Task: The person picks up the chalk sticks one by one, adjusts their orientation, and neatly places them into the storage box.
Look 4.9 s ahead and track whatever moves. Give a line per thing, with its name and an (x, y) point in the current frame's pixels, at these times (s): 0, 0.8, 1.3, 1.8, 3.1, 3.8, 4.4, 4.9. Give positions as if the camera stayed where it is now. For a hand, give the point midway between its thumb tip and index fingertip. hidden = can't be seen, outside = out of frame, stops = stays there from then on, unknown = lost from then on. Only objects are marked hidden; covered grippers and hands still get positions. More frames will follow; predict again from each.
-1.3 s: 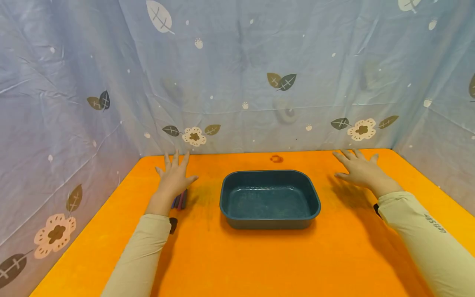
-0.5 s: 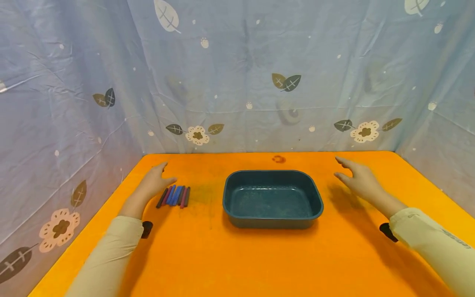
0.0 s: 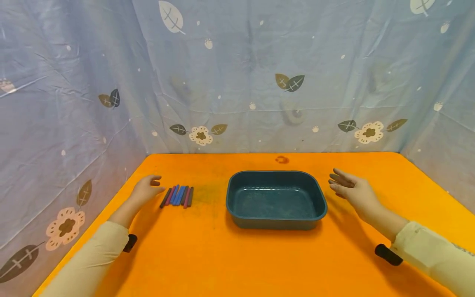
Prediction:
black chalk stick: (165, 198) (165, 198) (166, 197) (166, 196) (164, 193) (170, 190) (186, 192) (193, 191)
left hand: (161, 184) (161, 192) (164, 196) (166, 197) (163, 193) (170, 190) (185, 190) (195, 191)
right hand: (334, 175) (328, 184) (326, 185) (326, 185) (324, 186) stops

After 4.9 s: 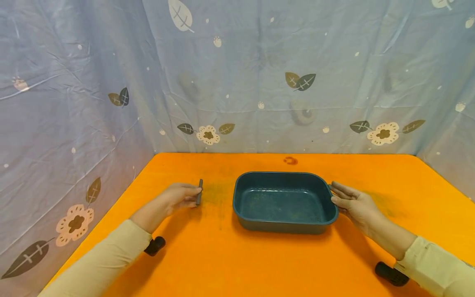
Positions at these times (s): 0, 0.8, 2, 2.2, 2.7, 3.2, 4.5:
black chalk stick: (200, 191) (210, 192) (231, 191) (235, 190) (246, 188) (257, 185) (287, 181)
left hand: (201, 191) (212, 191) (234, 189) (238, 189) (249, 187) (261, 183) (292, 181)

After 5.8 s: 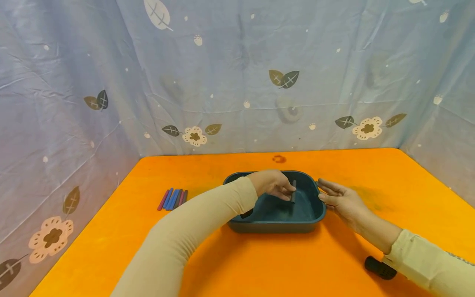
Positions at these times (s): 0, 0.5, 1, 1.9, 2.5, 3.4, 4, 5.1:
black chalk stick: (294, 191) (297, 199) (299, 202) stops
left hand: (298, 192) (301, 199) (302, 199) (287, 181) (264, 179) (249, 183) (232, 183) (203, 186)

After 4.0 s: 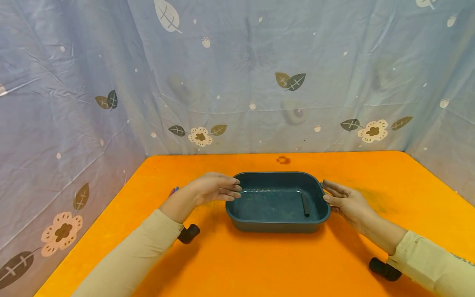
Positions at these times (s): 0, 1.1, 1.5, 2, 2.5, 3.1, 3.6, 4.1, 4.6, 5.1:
left hand: (238, 183) (209, 186) (201, 186) (193, 185) (181, 183) (166, 187) (161, 190) (165, 196) stops

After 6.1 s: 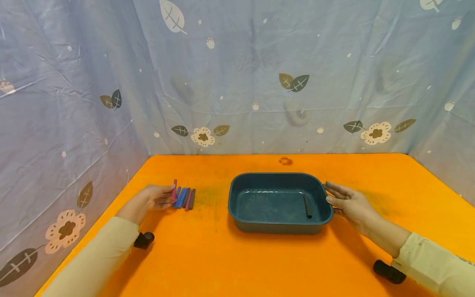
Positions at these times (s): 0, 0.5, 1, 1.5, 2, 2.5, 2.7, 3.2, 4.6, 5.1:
pink chalk stick: (174, 191) (185, 191) (197, 191) (210, 188) (223, 186) (234, 187) (238, 186) (253, 184) (287, 178) (296, 185)
left hand: (176, 189) (188, 188) (200, 189) (212, 186) (226, 185) (235, 184) (240, 183) (256, 181) (292, 176) (300, 183)

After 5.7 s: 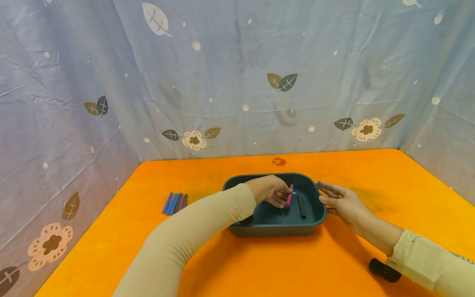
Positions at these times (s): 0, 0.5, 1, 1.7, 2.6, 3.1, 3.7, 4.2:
pink chalk stick: (290, 195) (294, 200) (298, 204) stops
left hand: (295, 194) (298, 198) (298, 200) (292, 187) (268, 182) (253, 183) (234, 185) (218, 183)

